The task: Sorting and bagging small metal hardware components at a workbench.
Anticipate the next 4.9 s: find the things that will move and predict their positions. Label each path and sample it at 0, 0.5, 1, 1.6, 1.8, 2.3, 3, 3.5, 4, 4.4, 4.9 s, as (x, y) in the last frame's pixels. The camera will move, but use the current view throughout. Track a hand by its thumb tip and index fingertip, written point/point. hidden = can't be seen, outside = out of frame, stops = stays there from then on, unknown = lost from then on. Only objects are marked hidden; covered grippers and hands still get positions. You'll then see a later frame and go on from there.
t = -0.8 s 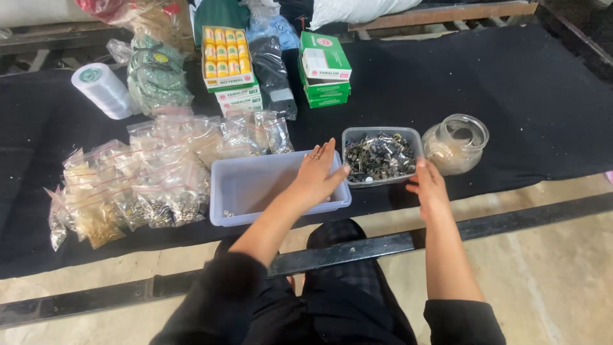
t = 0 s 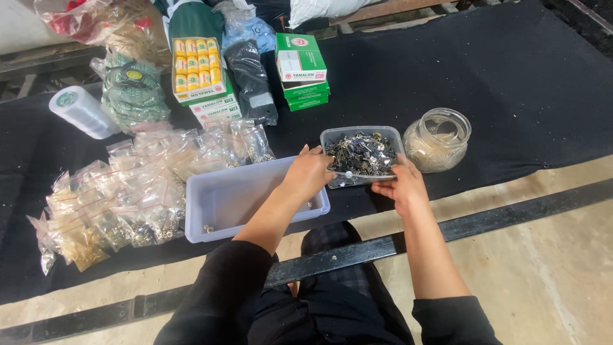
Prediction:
small clear tub of metal hardware: (361, 154) (365, 143) (301, 146) (251, 189) (250, 191) (247, 197) stops
left hand: (332, 176)/(331, 162) (336, 161)/(335, 150) (268, 178)/(267, 161) (225, 221)/(223, 208) (225, 223)/(223, 210) (194, 235)/(184, 210) (192, 241)/(187, 225) (191, 242)/(187, 226) (191, 260)/(167, 237) (194, 261)/(173, 239) (194, 261)/(175, 238)
right hand: (396, 165)/(399, 155) (401, 158)/(405, 147) (347, 163)/(349, 143) (288, 196)/(292, 179) (282, 196)/(285, 182) (321, 194)/(318, 177) (325, 198)/(328, 180) (325, 199)/(328, 183) (463, 115)/(454, 114) (416, 133)/(431, 149) (452, 124)/(448, 126)

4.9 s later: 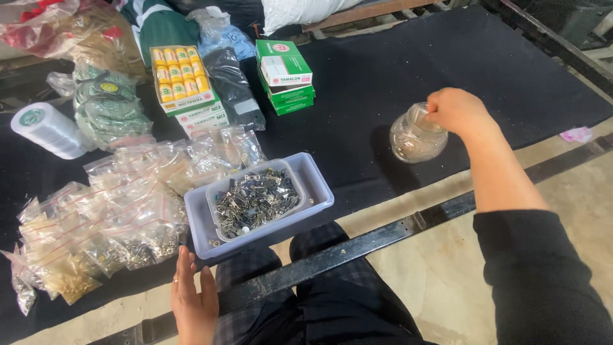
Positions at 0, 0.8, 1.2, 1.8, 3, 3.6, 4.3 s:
small empty clear zip bag: (422, 119) (276, 246) (273, 248) (279, 281) (267, 343) outside (274, 329)
left hand: (205, 273)/(183, 251) (253, 254)/(275, 232) (267, 256)/(268, 259) (281, 286)/(285, 289) outside/(310, 308) outside/(308, 314) outside/(286, 265)
right hand: (436, 116)/(432, 118) (292, 243)/(296, 244) (300, 260)/(292, 247) (287, 285)/(282, 284) outside outside (291, 314)/(273, 270)

